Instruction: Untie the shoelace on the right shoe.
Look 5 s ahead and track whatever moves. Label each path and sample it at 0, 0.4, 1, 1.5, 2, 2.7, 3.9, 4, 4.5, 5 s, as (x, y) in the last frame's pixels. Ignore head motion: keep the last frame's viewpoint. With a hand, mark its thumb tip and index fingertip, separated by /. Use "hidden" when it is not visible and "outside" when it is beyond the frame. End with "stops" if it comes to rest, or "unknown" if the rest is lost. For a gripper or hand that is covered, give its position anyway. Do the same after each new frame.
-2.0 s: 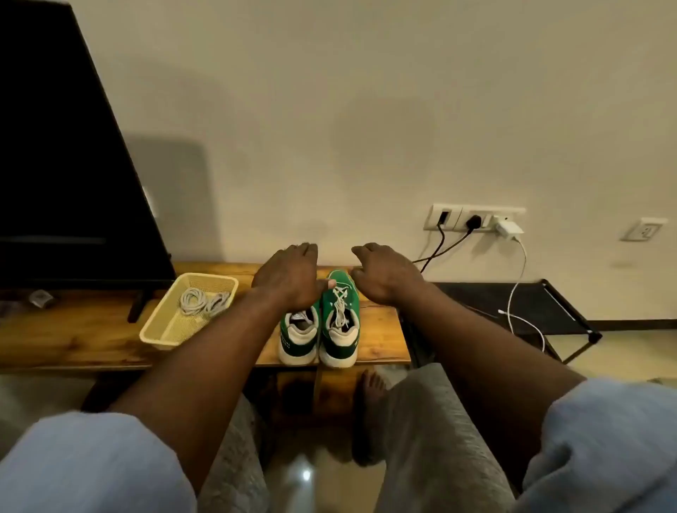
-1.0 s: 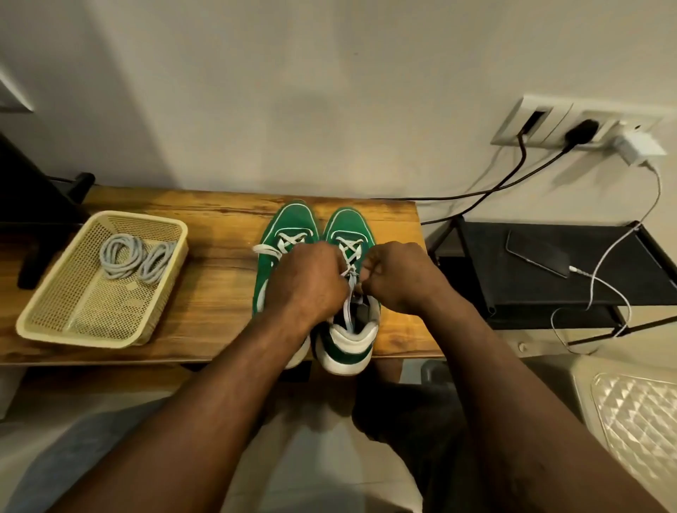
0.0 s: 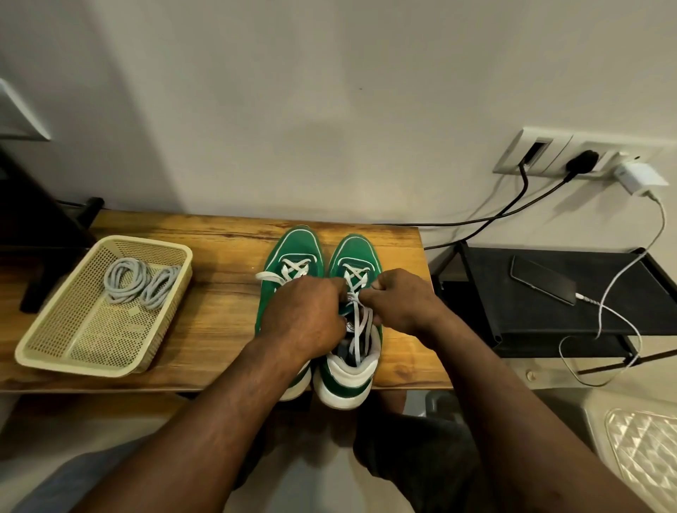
white shoelace: (355, 296) (356, 296) (355, 297) (351, 295) (344, 286) (365, 291) (353, 282) (354, 282) (353, 280) (367, 279)
left hand: (341, 310)/(346, 289) (329, 302)/(339, 278) (327, 272)/(331, 262) (332, 286)/(333, 296) (288, 212)/(296, 219) (343, 292)/(342, 298) (353, 299)/(350, 298) (351, 299)/(349, 297) (355, 297)/(344, 294) (356, 296)/(347, 284)
right hand: (361, 292)/(371, 307) (371, 279)/(381, 285) (382, 270)/(384, 275) (349, 296)/(370, 300) (355, 310)/(372, 306) (408, 246)/(404, 252) (364, 302)/(363, 305) (367, 301)/(362, 307) (363, 301)/(361, 303) (388, 230)/(399, 244)

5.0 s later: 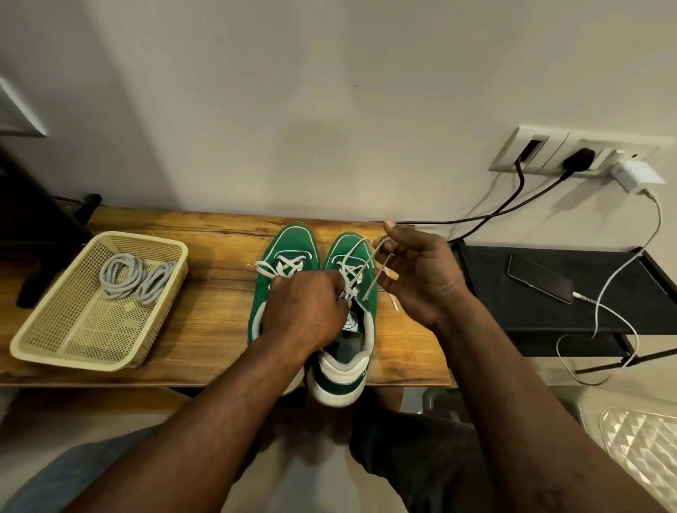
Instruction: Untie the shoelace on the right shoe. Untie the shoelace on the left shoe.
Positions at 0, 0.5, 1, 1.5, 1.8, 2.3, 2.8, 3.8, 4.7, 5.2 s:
white shoelace: (360, 275) (359, 275) (350, 278) (359, 275) (356, 287) (345, 287) (349, 282) (344, 293) (339, 288) (366, 282)
left hand: (349, 292)/(341, 281) (355, 289)/(354, 284) (293, 227)/(274, 214) (350, 309)/(361, 279) (345, 298)/(349, 279) (330, 294)/(328, 283) (328, 295)/(329, 282) (331, 293)/(325, 281) (324, 290)/(325, 283) (316, 290)/(329, 286)
right hand: (381, 226)/(391, 239) (373, 230)/(386, 242) (423, 206)/(429, 199) (367, 269)/(389, 253) (355, 317)/(358, 281) (348, 295)/(346, 281) (344, 291)/(358, 294) (338, 281)/(362, 294) (338, 297)/(354, 289) (402, 222)/(402, 242)

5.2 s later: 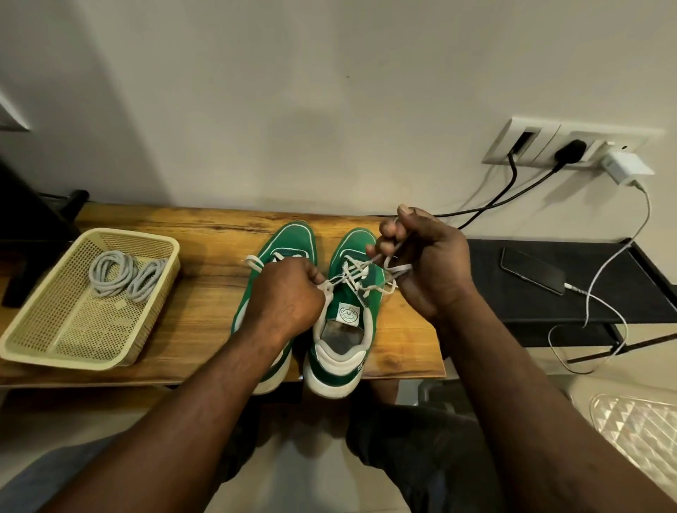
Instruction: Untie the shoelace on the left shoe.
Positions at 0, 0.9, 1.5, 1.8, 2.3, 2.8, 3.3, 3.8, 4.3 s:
white shoelace: (361, 276) (337, 276) (347, 282) (353, 274) (348, 272) (344, 273) (340, 273) (346, 270) (343, 278)
left hand: (311, 285)/(323, 280) (310, 282)/(316, 279) (315, 292)/(329, 271) (335, 299)/(353, 271) (327, 273)/(331, 277) (334, 260)/(329, 283) (344, 307)/(322, 323) (352, 276)/(336, 301) (346, 297)/(337, 275)
right hand: (396, 215)/(397, 235) (338, 282)/(353, 286) (347, 273)/(361, 268) (361, 309)/(367, 289) (358, 293)/(367, 280) (358, 294)/(365, 284) (358, 296)/(366, 284) (355, 295)/(365, 282) (363, 296)/(366, 283)

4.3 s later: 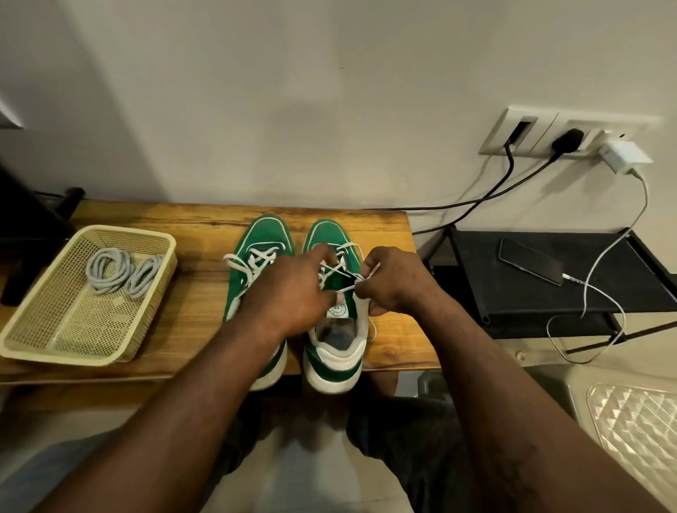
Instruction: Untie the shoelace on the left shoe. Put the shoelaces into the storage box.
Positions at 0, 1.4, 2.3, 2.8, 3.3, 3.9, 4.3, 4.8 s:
white shoelace: (340, 271) (337, 255) (348, 262) (333, 263) (325, 258) (336, 261) (317, 265) (319, 263)
left hand: (342, 290)/(333, 268) (345, 285)/(342, 258) (340, 254)/(324, 262) (338, 264)/(322, 251) (311, 213)/(323, 220) (326, 247)/(330, 255) (287, 245)/(283, 238) (314, 271)/(302, 274)
right hand: (360, 289)/(363, 276) (353, 275)/(363, 272) (365, 282)/(369, 264) (361, 281)/(365, 263) (359, 282)/(359, 264) (358, 283)/(357, 267) (356, 281)/(351, 262) (322, 277)/(323, 265)

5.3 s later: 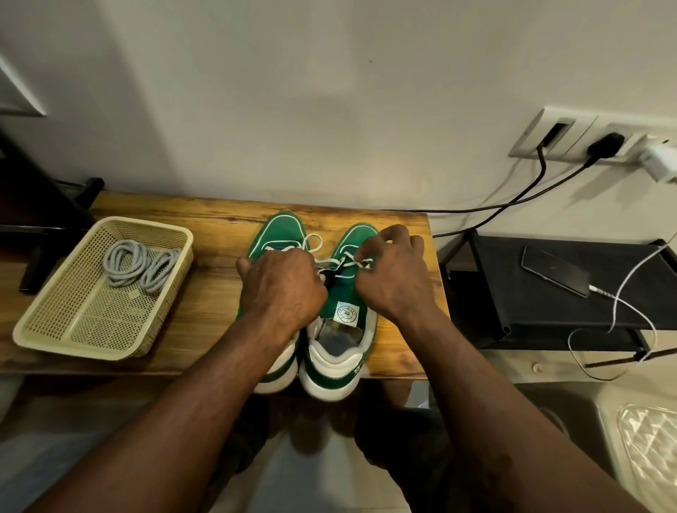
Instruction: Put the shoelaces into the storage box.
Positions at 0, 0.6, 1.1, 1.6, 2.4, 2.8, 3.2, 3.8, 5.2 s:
white shoelace: (341, 262) (358, 264) (344, 259) (333, 269) (334, 265) (356, 264) (334, 264) (340, 262) (358, 263)
left hand: (316, 270)/(309, 280) (319, 276)/(308, 279) (316, 280)/(308, 281) (330, 278)/(317, 279) (325, 275)/(313, 285) (327, 273)/(314, 282) (319, 275)/(312, 287) (319, 273)/(312, 285) (329, 281)/(342, 250)
right hand: (361, 268)/(362, 255) (401, 249)/(401, 247) (355, 248)/(359, 245) (339, 283)/(346, 259) (347, 264)/(351, 271) (390, 246)/(395, 230) (340, 270)/(344, 282) (349, 264)/(355, 254) (372, 283)/(382, 257)

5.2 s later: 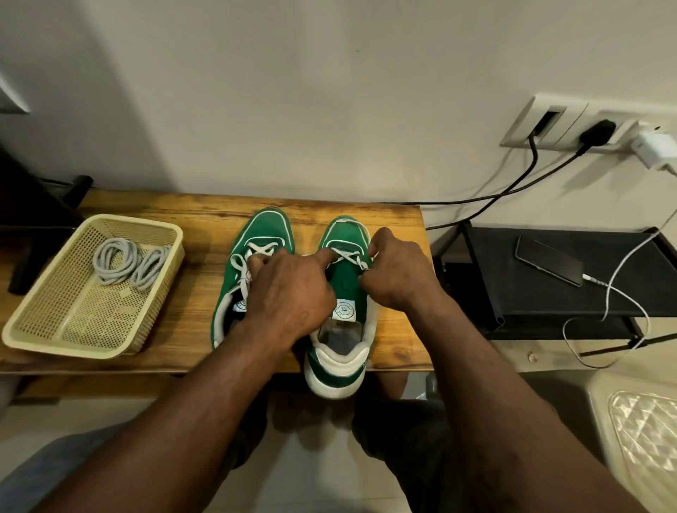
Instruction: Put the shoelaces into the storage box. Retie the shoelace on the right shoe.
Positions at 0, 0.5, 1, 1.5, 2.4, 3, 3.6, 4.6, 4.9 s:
green and white sneaker: (342, 306) (351, 314) (347, 315) (345, 314) (337, 309) (331, 305) (331, 302) (330, 307) (329, 301)
white shoelace: (349, 256) (358, 263) (355, 261) (348, 259) (353, 259) (362, 254) (355, 257) (340, 266) (325, 263)
left hand: (320, 274)/(333, 244) (348, 276)/(347, 251) (346, 262)/(346, 264) (345, 253)/(339, 254) (342, 257)/(330, 270) (366, 239)/(356, 265) (346, 265)/(344, 256) (339, 253)/(334, 268) (319, 230)/(309, 252)
right hand: (364, 276)/(374, 250) (366, 271)/(368, 252) (350, 265)/(368, 249) (356, 265)/(371, 250) (360, 269)/(370, 247) (352, 262)/(371, 243) (347, 265)/(366, 242) (353, 267)/(360, 257) (362, 266)/(367, 261)

